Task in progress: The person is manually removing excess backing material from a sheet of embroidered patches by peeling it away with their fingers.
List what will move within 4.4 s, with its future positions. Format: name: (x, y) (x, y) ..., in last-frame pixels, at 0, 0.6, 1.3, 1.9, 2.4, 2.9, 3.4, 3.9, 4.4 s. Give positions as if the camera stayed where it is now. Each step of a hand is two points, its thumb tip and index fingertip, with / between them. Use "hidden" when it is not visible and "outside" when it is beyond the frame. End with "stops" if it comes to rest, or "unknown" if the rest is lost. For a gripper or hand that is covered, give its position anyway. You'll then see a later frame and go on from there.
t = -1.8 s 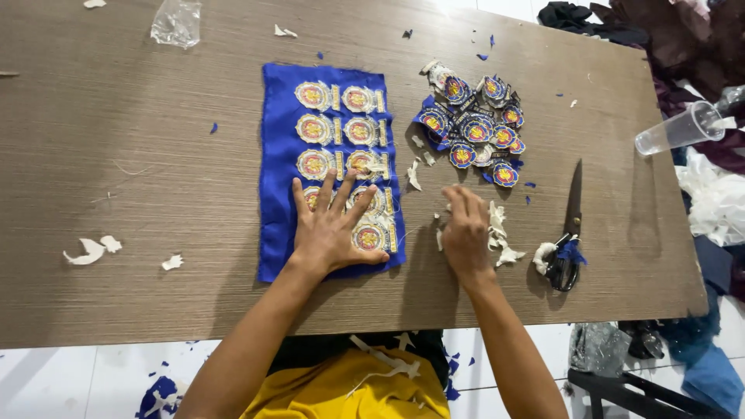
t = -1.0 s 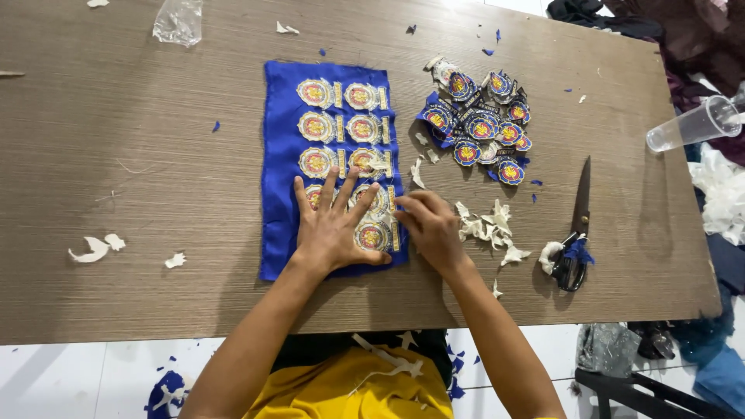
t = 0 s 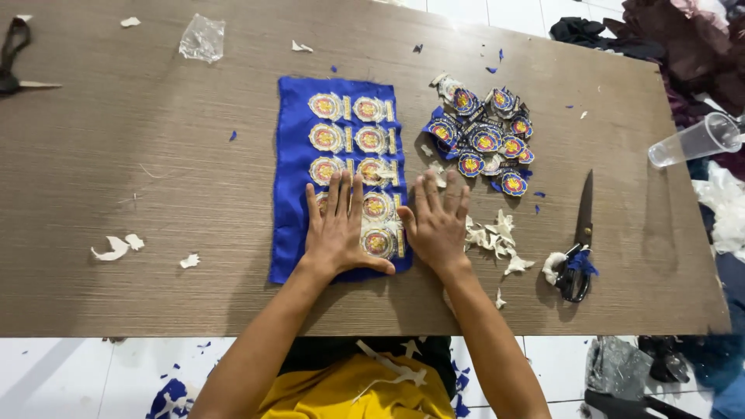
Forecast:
left hand: (394, 273)/(359, 178) (378, 263)/(354, 179) (333, 247)/(329, 208) (338, 221)/(343, 198) (347, 213)/(359, 186) (351, 219)/(359, 188) (353, 221)/(361, 190) (351, 213)/(358, 185) (346, 217)/(347, 186)
right hand: (397, 211)/(417, 180) (362, 218)/(358, 183) (351, 243)/(379, 181) (370, 224)/(368, 213) (354, 247)/(352, 241) (348, 241)/(352, 240) (380, 252)/(379, 262) (420, 206)/(390, 214) (396, 223)/(387, 222)

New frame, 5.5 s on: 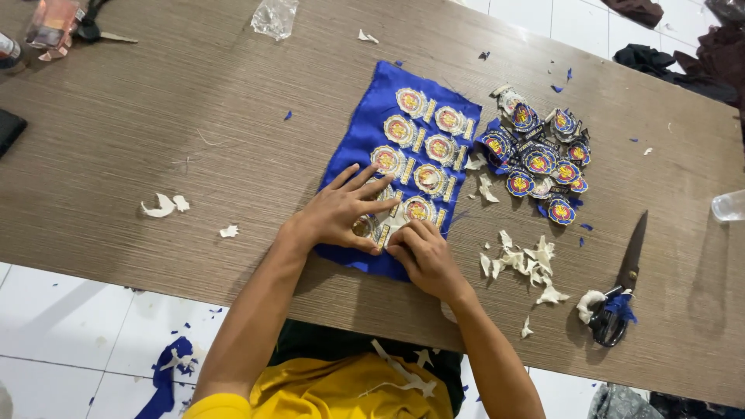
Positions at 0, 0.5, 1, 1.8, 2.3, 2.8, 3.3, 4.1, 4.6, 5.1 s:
blue fabric sheet with embroidered patches: (399, 172) (403, 177) (399, 176) (399, 180) (405, 180) (384, 162) (391, 163) (435, 178) stops
white backing scrap: hidden hidden hidden hidden hidden hidden hidden (401, 232) (399, 235) (434, 279)
left hand: (377, 257)/(401, 203) (375, 259)/(402, 194) (395, 217)/(403, 188) (391, 218)/(403, 193) (391, 218)/(409, 196) (394, 223)/(391, 179) (399, 239)/(412, 215) (394, 229)/(396, 227) (396, 251)/(409, 217) (396, 256)/(406, 208)
right hand: (389, 246)/(390, 247) (423, 224)/(421, 218) (392, 225)/(394, 224) (398, 221)/(408, 201) (403, 219)/(404, 219) (502, 225)/(485, 247) (436, 230)/(425, 222) (412, 245)/(411, 239) (403, 240)/(402, 242) (408, 232)/(406, 227)

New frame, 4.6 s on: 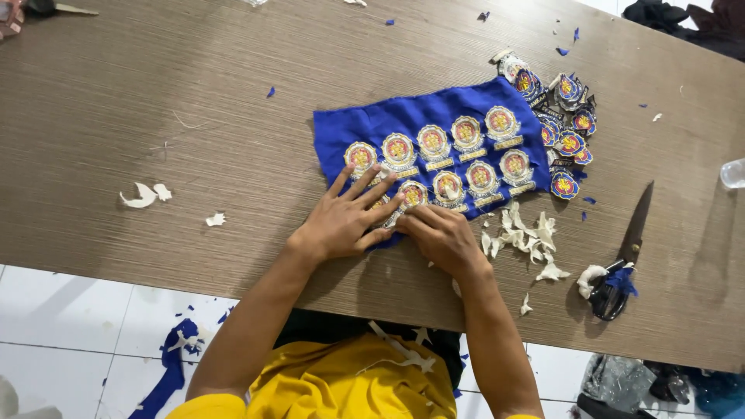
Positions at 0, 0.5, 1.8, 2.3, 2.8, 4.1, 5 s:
white backing scrap: (393, 219) (426, 270) stops
left hand: (392, 234)/(404, 198) (392, 238)/(400, 188) (395, 216)/(390, 159) (396, 215)/(387, 162) (393, 215)/(395, 172) (388, 221)/(402, 211) (389, 222)/(406, 201)
right hand: (398, 223)/(396, 224) (404, 214)/(401, 209) (402, 226)/(399, 217) (413, 230)/(410, 234) (405, 247)/(400, 215) (403, 226)/(405, 225) (420, 208)/(420, 213)

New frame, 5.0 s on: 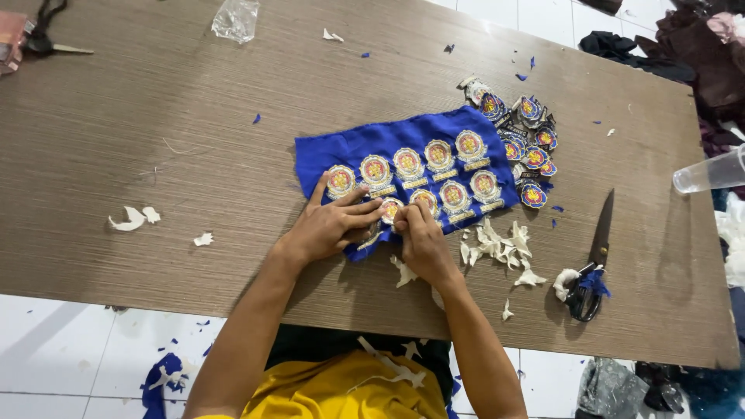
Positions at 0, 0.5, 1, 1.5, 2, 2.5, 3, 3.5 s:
left hand: (371, 234)/(387, 215) (358, 244)/(380, 231) (366, 241)/(383, 226) (365, 239)/(382, 219) (363, 241)/(383, 220) (377, 235)/(382, 215) (371, 239)/(377, 218) (359, 220)/(379, 196)
right hand: (400, 220)/(401, 225) (445, 198)/(430, 210) (387, 236)/(382, 227) (385, 235)/(382, 235) (397, 251)/(401, 257) (385, 231)/(387, 226) (389, 233)/(389, 229) (405, 214)/(410, 205)

